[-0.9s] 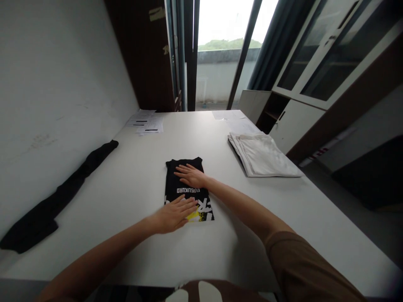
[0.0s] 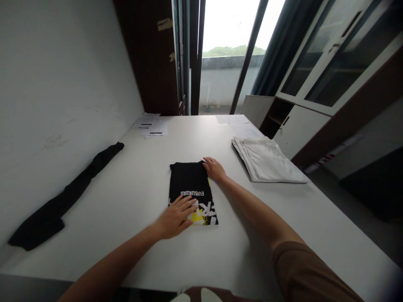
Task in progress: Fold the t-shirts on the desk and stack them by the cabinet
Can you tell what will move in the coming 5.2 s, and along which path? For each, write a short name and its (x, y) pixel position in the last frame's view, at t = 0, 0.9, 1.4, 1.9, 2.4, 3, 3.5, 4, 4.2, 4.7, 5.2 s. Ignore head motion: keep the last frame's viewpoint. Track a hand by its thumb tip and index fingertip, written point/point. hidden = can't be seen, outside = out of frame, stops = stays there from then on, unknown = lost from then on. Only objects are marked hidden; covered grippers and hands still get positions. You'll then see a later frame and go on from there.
black t-shirt with yellow and white print: (191, 191) (190, 193) (189, 194) (195, 201) (194, 202) (179, 197) (189, 182) (209, 183) (215, 179) (272, 156) (267, 156)
left hand: (192, 221)/(200, 208) (178, 176)/(172, 169) (177, 177)/(174, 172) (185, 176)/(184, 167) (178, 173)/(174, 168) (170, 164)/(170, 164) (179, 157)/(175, 154) (198, 154)/(198, 152) (214, 152)/(210, 148) (199, 165)/(201, 166) (197, 170)/(199, 173)
right hand: (204, 164)/(203, 158) (200, 183)/(196, 172) (194, 184)/(191, 173) (192, 178)/(188, 178) (192, 183)/(188, 180) (177, 206)/(181, 205) (198, 196)/(198, 199) (209, 193)/(209, 173) (216, 181)/(214, 173) (282, 148)/(274, 145) unknown

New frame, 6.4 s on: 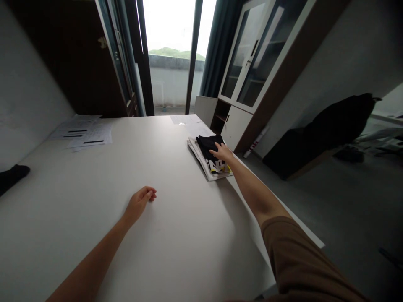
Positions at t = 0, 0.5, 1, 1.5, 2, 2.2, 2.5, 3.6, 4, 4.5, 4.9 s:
right hand: (210, 151)/(216, 143) (196, 148)/(199, 143) (208, 143)/(212, 140) (224, 159)/(225, 153) (212, 163)/(214, 155) (208, 161)/(209, 153) (205, 158)/(204, 151) unknown

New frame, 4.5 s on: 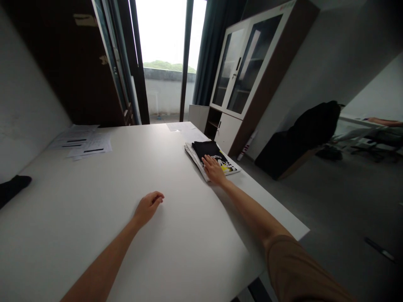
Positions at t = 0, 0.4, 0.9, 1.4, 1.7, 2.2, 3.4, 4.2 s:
black Nike t-shirt: (11, 188) (11, 188) (11, 188) outside outside (133, 232) (168, 248) hidden
left hand: (161, 198)/(163, 199) (161, 199)/(164, 200) (157, 197)/(160, 198) outside outside (137, 224)/(138, 210) (134, 198)/(136, 198) (118, 193)/(121, 193)
right hand: (204, 168)/(201, 160) (196, 161)/(196, 155) (172, 174)/(171, 168) (161, 184)/(159, 178) (162, 182)/(159, 177) (158, 184)/(153, 184) (155, 181)/(156, 184) unknown

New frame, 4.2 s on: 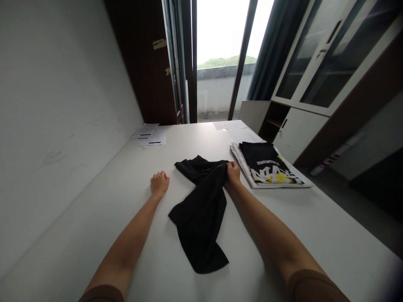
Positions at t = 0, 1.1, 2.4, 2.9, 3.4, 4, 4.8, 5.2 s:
black Nike t-shirt: hidden (190, 194) (199, 201) (181, 191) (183, 192) (188, 202) (196, 206) (198, 209)
left hand: (168, 177)/(170, 177) (156, 173)/(159, 170) (198, 213)/(202, 204) (170, 198)/(173, 188) (175, 218)/(185, 199) (221, 251)/(217, 250) (229, 270)/(234, 265) (160, 271)/(175, 254)

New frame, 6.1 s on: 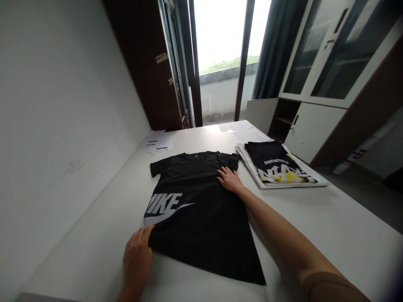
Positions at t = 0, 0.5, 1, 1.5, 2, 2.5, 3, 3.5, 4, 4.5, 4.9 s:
black Nike t-shirt: (198, 208) (199, 209) (197, 212) (194, 212) (194, 211) (194, 211) (188, 207) (185, 209) (190, 201) stops
left hand: (143, 244)/(155, 227) (136, 252)/(147, 248) (174, 256)/(180, 253) (246, 295)/(255, 264) (194, 185)/(194, 179) (177, 178)/(173, 172) (174, 176)/(170, 170) (172, 177)/(168, 171) (189, 172)/(186, 164) (189, 163)/(186, 157) (172, 158)/(169, 155)
right hand: (218, 178)/(218, 171) (218, 178)/(218, 171) (217, 183)/(217, 179) (207, 188)/(206, 179) (211, 182)/(212, 175) (195, 180)/(197, 172) (219, 164)/(223, 163) (230, 167)/(232, 166) (194, 166)/(194, 160) (196, 160)/(197, 155) (197, 160)/(199, 155)

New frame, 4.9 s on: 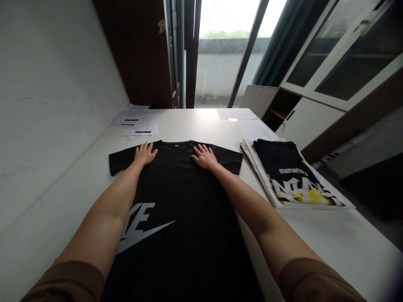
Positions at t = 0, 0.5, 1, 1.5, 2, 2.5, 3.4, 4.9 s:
black Nike t-shirt: (179, 211) (179, 211) (179, 211) (176, 214) (171, 220) (172, 220) stops
left hand: (157, 150)/(152, 144) (164, 151)/(160, 145) (141, 161)/(136, 155) (124, 168)/(115, 163) (114, 165)/(112, 160) (114, 164)/(120, 158) (146, 169)/(142, 160) (171, 167)/(167, 157)
right hand: (192, 156)/(194, 148) (192, 151)/(194, 143) (217, 162)/(218, 153) (227, 163)/(227, 155) (223, 166)/(222, 158) (223, 166)/(222, 158) (211, 169)/(215, 160) (192, 173)/(193, 162)

